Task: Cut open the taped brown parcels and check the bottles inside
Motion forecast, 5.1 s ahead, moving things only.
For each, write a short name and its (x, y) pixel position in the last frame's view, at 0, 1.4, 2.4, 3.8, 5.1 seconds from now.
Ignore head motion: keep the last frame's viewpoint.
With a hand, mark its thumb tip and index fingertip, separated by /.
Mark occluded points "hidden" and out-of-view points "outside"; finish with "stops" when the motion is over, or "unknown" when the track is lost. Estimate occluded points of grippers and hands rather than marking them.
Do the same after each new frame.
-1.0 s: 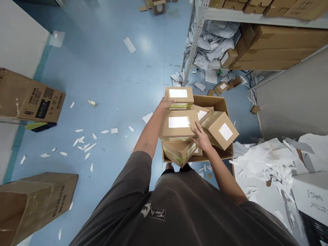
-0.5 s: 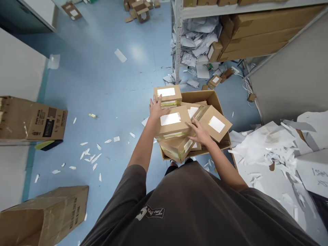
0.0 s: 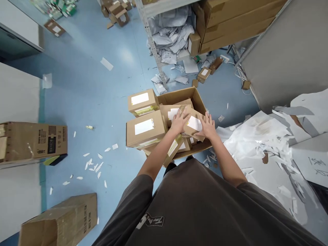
small brown parcel with yellow tape: (142, 102) (142, 102) (142, 102) (198, 100) (262, 186)
flat brown parcel with white label: (194, 124) (199, 134) stops
left hand: (183, 132)/(191, 114) (193, 128)/(205, 124) (140, 118)/(127, 106) (179, 117)/(177, 101) (248, 183)/(256, 169)
right hand: (194, 134)/(199, 115) (193, 149)/(205, 135) (166, 113)/(166, 93) (205, 122)/(215, 105) (245, 191)/(260, 189)

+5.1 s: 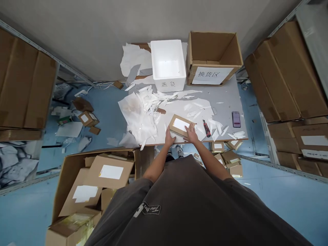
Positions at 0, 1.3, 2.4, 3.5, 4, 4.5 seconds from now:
small brown parcel with yellow tape: (181, 126) (184, 123) (184, 121) (185, 120) (184, 123) (185, 123)
left hand: (176, 136)/(168, 125) (180, 124)/(176, 116) (182, 126)/(179, 117) (182, 129)/(176, 118) (184, 127)/(177, 115) (183, 133)/(179, 114)
right hand: (184, 139)/(185, 126) (190, 120)/(187, 113) (189, 123)/(188, 115) (192, 128)/(190, 118) (191, 125)/(190, 116) (206, 127)/(207, 127)

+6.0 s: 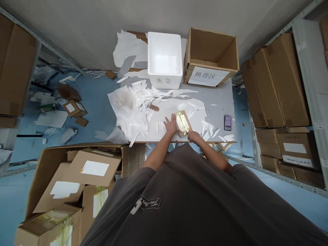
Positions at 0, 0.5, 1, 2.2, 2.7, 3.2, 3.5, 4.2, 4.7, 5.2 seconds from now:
red and black utility knife: (189, 135) (201, 137) (196, 127) (200, 136) (203, 139) (196, 134) (196, 131) (211, 133) (200, 127) (195, 131)
left hand: (183, 131)/(176, 114) (183, 132)/(176, 116) (184, 134)/(186, 126) (182, 137)/(183, 129) (183, 131)/(183, 119) (183, 129)/(182, 120) stops
right hand: (187, 139)/(187, 137) (196, 132)/(198, 134) (188, 126)/(193, 123) (191, 133)/(193, 135) (197, 133)/(197, 137) (193, 134)/(192, 132) (193, 132)/(194, 130) (208, 133)/(209, 133) (203, 128)/(204, 128) (190, 129)/(194, 129)

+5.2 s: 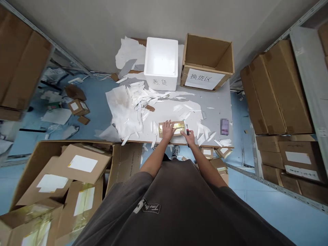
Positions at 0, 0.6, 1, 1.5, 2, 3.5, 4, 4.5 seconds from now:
red and black utility knife: (188, 133) (184, 126) (185, 130) (185, 137) (187, 138) (182, 132) (184, 135) (182, 140)
left hand: (175, 129)/(174, 122) (165, 138)/(173, 131) (170, 136)/(175, 132) (172, 140)/(173, 131) stops
right hand: (183, 131)/(188, 132) (177, 128)/(183, 126) (177, 131)/(183, 129) (181, 134)/(182, 135) (180, 136)/(184, 138) (181, 134)/(181, 135) (186, 137)/(184, 135) (181, 142)/(181, 140)

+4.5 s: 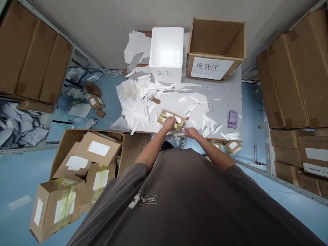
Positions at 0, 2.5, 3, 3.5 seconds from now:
small brown parcel with yellow tape: (171, 120) (168, 120) (169, 119) (164, 116)
red and black utility knife: (185, 131) hidden (179, 126) (172, 127)
left hand: (175, 131)/(175, 123) (168, 124)/(161, 116) (168, 127)/(163, 119) (158, 120)/(158, 119)

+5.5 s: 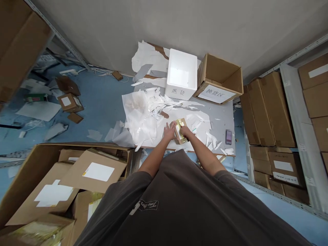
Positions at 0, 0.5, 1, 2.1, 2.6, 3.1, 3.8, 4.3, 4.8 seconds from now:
small brown parcel with yellow tape: (180, 131) (183, 131) (178, 130) (174, 130) (174, 130) (174, 129) (174, 129) (173, 130) (174, 132)
red and black utility knife: (182, 128) hidden hidden (189, 139) (191, 146) (189, 148) (188, 142) (193, 141) (189, 138)
left hand: (181, 139)/(177, 123) (181, 140)/(179, 123) (177, 138)/(178, 126) (175, 135)/(179, 131) (175, 137)/(179, 131) (176, 137)/(180, 131) (179, 132)/(180, 125) (178, 132)/(180, 125) (177, 132)/(176, 125)

